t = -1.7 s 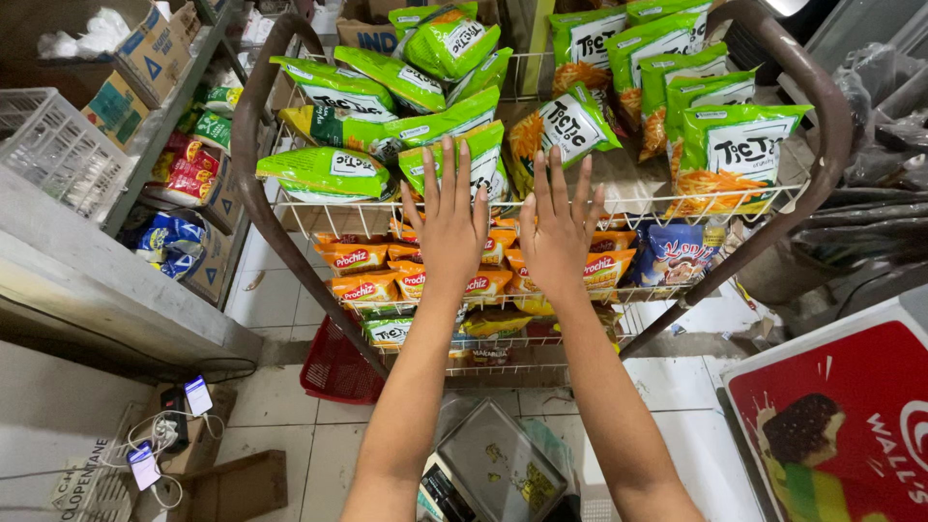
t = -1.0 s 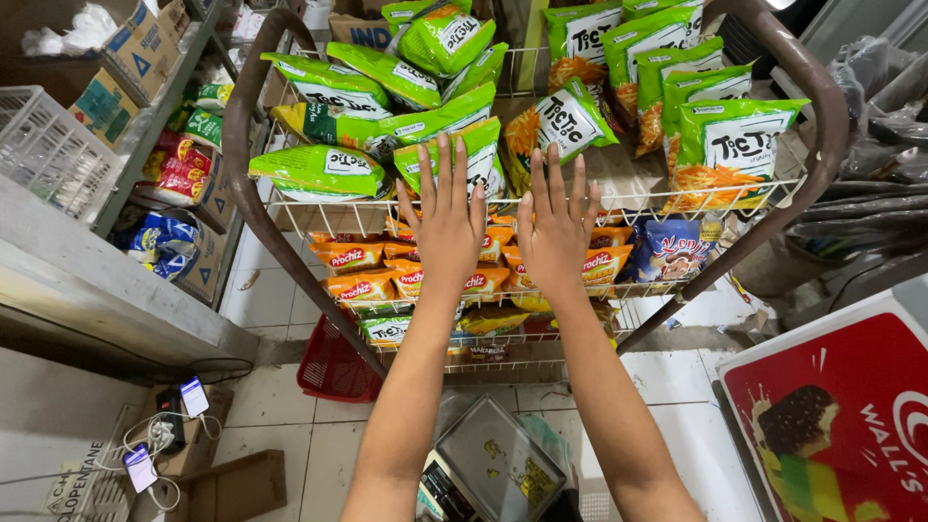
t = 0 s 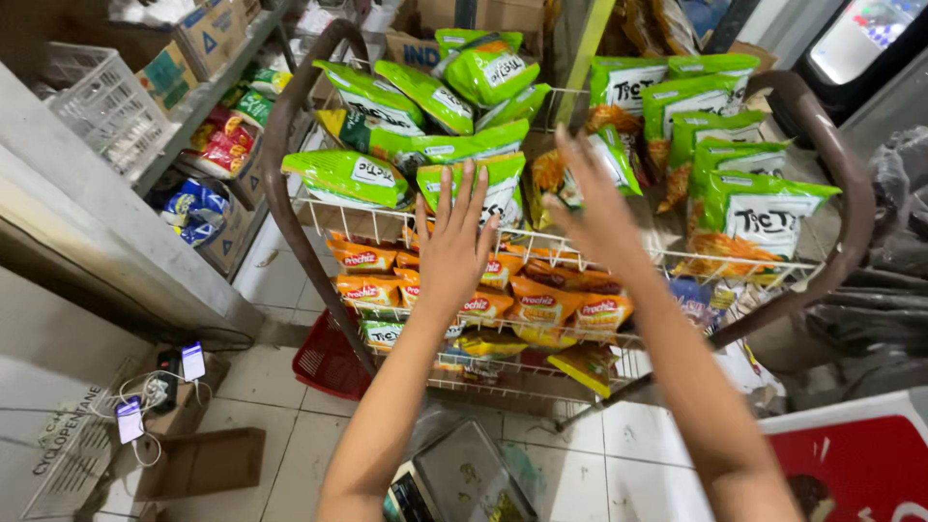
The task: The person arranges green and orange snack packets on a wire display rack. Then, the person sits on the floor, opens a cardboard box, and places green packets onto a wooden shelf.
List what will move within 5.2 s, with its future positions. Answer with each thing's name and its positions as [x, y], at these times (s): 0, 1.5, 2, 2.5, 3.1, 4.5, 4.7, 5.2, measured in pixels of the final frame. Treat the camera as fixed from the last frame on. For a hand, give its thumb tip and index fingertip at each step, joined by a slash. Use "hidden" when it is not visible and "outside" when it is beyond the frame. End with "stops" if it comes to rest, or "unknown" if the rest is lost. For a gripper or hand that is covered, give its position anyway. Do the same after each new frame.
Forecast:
green TicTic snack packet: [371, 101] [371, 101] [371, 101] [371, 101] [474, 156] [419, 170] [424, 163] [427, 96]
green TicTic snack packet: [362, 136] [362, 136] [362, 136] [549, 145] [506, 165] stops
green TicTic snack packet: [476, 193] [476, 193] [476, 193] [622, 228] [555, 242] stops
green TicTic snack packet: [464, 144] [464, 144] [464, 144] [668, 200] [646, 183] stops
green TicTic snack packet: [425, 96] [442, 115] [720, 216] stops
left hand: [496, 219]/[484, 170] [466, 247]/[440, 199] [440, 212]/[431, 178] [457, 209]/[427, 186] [467, 225]/[438, 192] [432, 169]/[412, 151] [428, 162]/[405, 153] [436, 195]/[417, 170]
right hand: [540, 202]/[559, 122] [529, 150]/[480, 123] [485, 163]/[490, 96] [626, 170]/[580, 173] [493, 185]/[499, 122] [472, 162]/[451, 141] [477, 133]/[463, 129] [465, 63]/[462, 63]

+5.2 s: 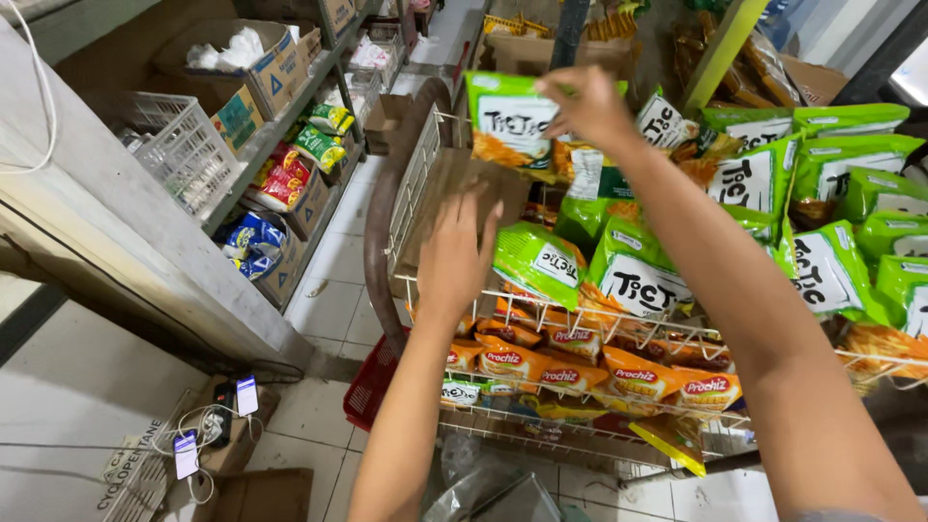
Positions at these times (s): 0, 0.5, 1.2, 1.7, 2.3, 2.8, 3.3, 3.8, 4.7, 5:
green TicTic snack packet: [513, 123] [491, 83] stops
green TicTic snack packet: [575, 117] [575, 117] [541, 37] [481, 146] [486, 148] [479, 129] stops
green TicTic snack packet: [539, 264] [539, 264] [539, 264] [539, 264] [539, 264] [539, 264] [525, 223] [525, 232] [478, 160] [464, 174]
left hand: [498, 210]/[482, 184] [466, 212]/[462, 205] [475, 206]/[468, 207] [475, 208]/[465, 214] [476, 208]/[468, 212] [458, 183]/[455, 177] [491, 187]/[458, 142] [516, 206]/[482, 173] [491, 205]/[434, 154] [480, 214]/[437, 168]
right hand: [543, 84]/[540, 83] [543, 119]/[576, 63] [586, 55]/[607, 25] [514, 147]/[525, 105] [510, 138]/[521, 102] [507, 118]/[518, 77] [545, 215]/[530, 157] [558, 173]/[571, 176] [530, 93]/[527, 89] [492, 118]/[487, 109]

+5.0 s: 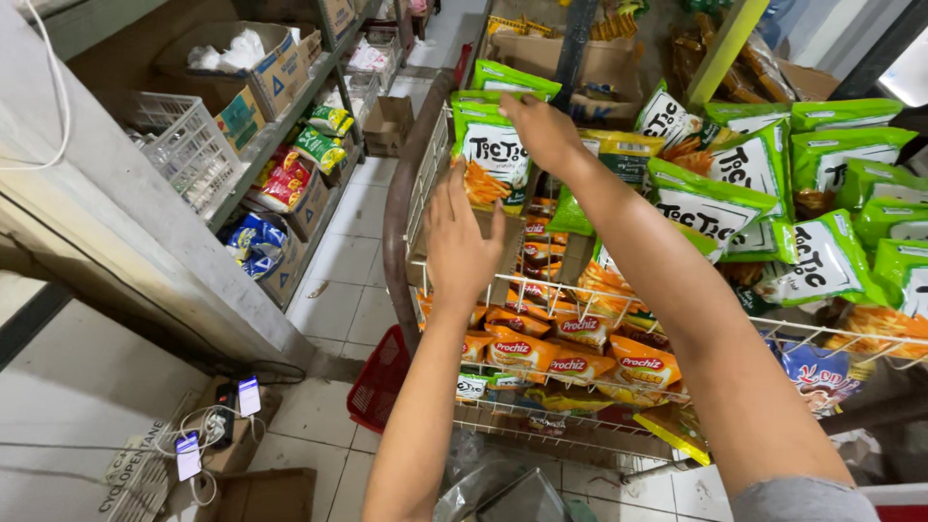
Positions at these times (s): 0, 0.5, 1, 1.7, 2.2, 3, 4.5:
green TicTic snack packet: [493, 155] [549, 63] stops
green TicTic snack packet: [602, 171] [602, 171] [634, 143] [578, 145] [525, 161] [499, 112] [499, 112]
green TicTic snack packet: [616, 268] [616, 268] [616, 268] [616, 268] [616, 268] [600, 184] [416, 186]
left hand: [498, 203]/[457, 157] [498, 192]/[475, 159] [525, 153]/[521, 128] [544, 154]/[510, 71] [521, 202]/[504, 170] [493, 184]/[476, 148] [369, 250]/[363, 227]
right hand: [508, 113]/[503, 104] [581, 174]/[591, 114] [694, 148]/[652, 138] [583, 157]/[595, 87] [519, 173]/[559, 135] [604, 166]/[608, 95] [442, 153]/[481, 105]

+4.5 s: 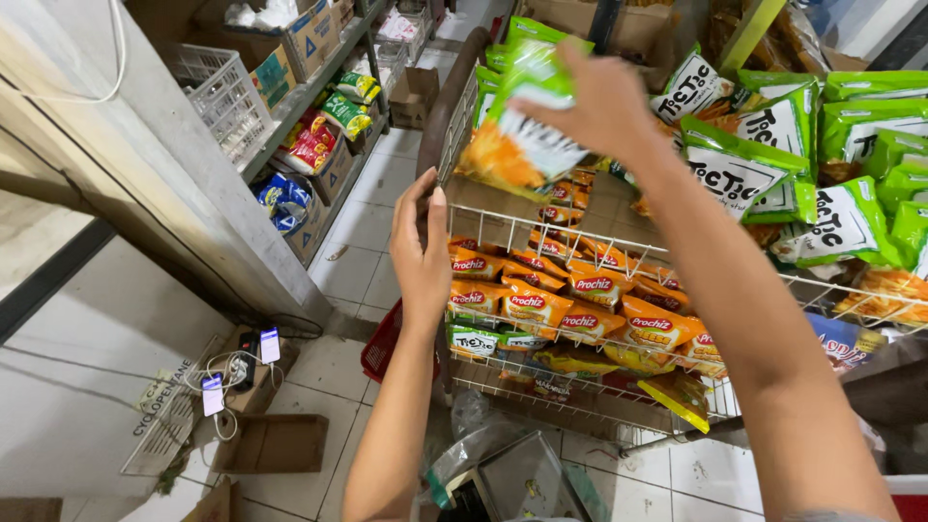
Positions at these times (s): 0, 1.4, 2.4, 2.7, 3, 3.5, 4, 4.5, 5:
green TicTic snack packet: [525, 123] [629, 133] stops
green TicTic snack packet: [729, 174] [824, 126] [639, 109] [640, 105] [644, 90] [638, 95] [663, 93] [788, 6] [693, 84]
green TicTic snack packet: [768, 128] [768, 128] [818, 140] [838, 105] [743, 39] [710, 93] [782, 39] stops
left hand: [437, 197]/[432, 174] [658, 142]/[662, 110] [569, 127]/[555, 113] [556, 119]/[547, 96] [554, 117]/[538, 89] [545, 131]/[530, 111] [556, 129]/[537, 109] [548, 120]/[534, 77] [576, 139]/[549, 99]
right hand: [517, 110]/[563, 65] [803, 142]/[827, 113] [769, 152]/[835, 103] [793, 156]/[838, 110] [681, 87]/[734, 56] [688, 123]/[672, 76] [668, 92]/[723, 22] [650, 99]/[669, 61] [651, 103]/[679, 85]

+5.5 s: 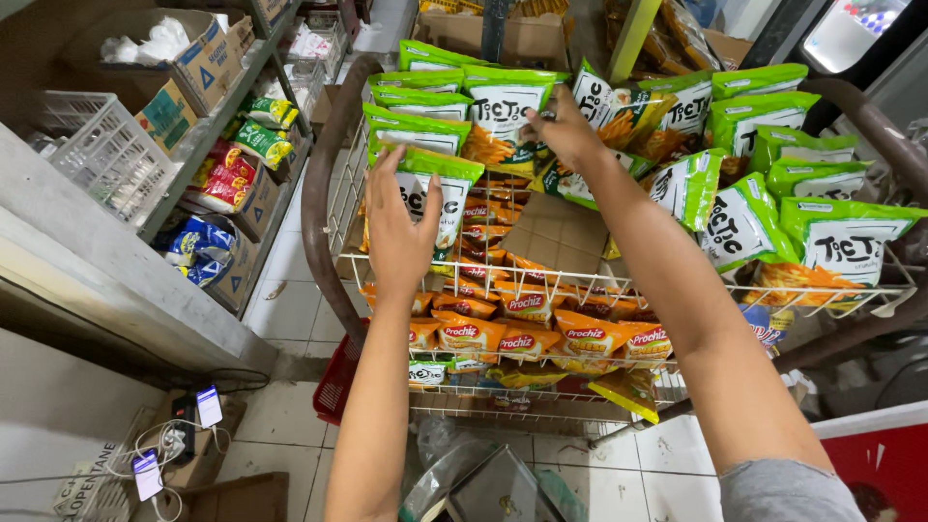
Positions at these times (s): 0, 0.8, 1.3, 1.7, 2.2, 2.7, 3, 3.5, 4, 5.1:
green TicTic snack packet: [609, 104] [609, 104] [585, 101] [497, 158] [500, 153] [540, 116] stops
green TicTic snack packet: [583, 180] [583, 180] [583, 180] [583, 180] [583, 180] [564, 147] hidden [486, 185] [473, 139] [515, 151]
left hand: [435, 181]/[399, 147] [462, 192]/[434, 155] [443, 191]/[411, 154] [456, 187]/[414, 147] [463, 199]/[433, 151] [478, 199]/[462, 142] [433, 155]/[411, 110] [480, 182]/[442, 109] [464, 151]/[420, 101] [469, 177]/[412, 108]
right hand: [528, 112]/[538, 91] [510, 185]/[485, 130] [586, 122]/[607, 77] [495, 172]/[517, 138] [515, 172]/[552, 118] [596, 152]/[594, 134] [579, 97]/[553, 87] [531, 128]/[547, 97] [490, 163]/[536, 81] [531, 150]/[621, 79]

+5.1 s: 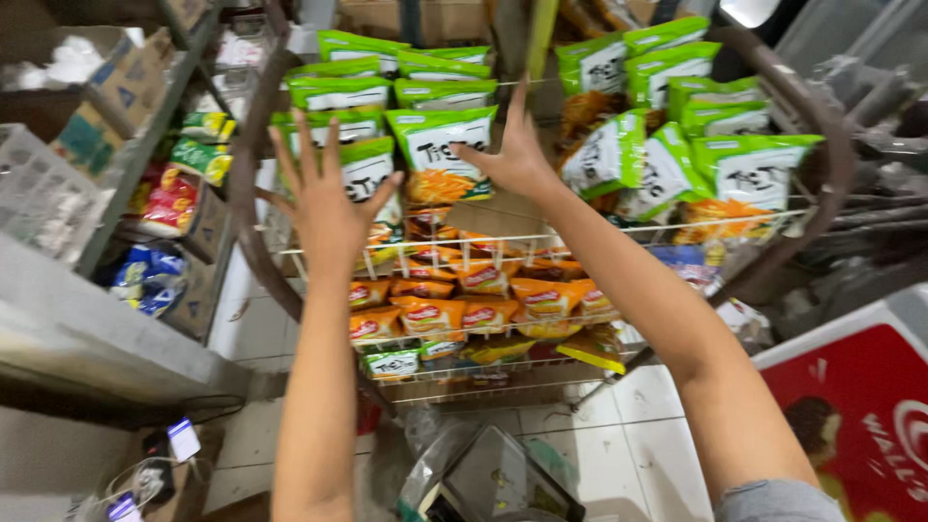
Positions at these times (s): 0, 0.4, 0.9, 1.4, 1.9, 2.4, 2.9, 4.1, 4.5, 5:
green TicTic snack packet: [442, 152] [438, 177] [442, 163] [449, 150] [449, 150] [449, 150] [449, 150] [449, 150] [449, 150] [407, 169]
green TicTic snack packet: [600, 157] [581, 150] [544, 128] [467, 181] [466, 184] [448, 159] [436, 183] stops
green TicTic snack packet: [658, 175] [658, 175] [658, 175] [658, 175] [658, 175] [661, 177] [622, 136] [447, 219] [436, 241] [436, 241]
left hand: [402, 184]/[335, 123] [417, 177]/[395, 129] [430, 154]/[403, 102] [434, 242]/[368, 147] [435, 239]/[387, 143] [486, 195]/[475, 134] [401, 205]/[418, 141] [387, 211]/[369, 164] [417, 237]/[355, 172] [444, 259]/[393, 184]
right hand: [461, 153]/[533, 77] [568, 151]/[620, 67] [569, 150]/[576, 31] [472, 235]/[450, 139] [469, 239]/[445, 137] [638, 166]/[701, 114] [679, 113]/[673, 96] [467, 208]/[485, 163] [459, 158]/[506, 96] [463, 147]/[467, 131]

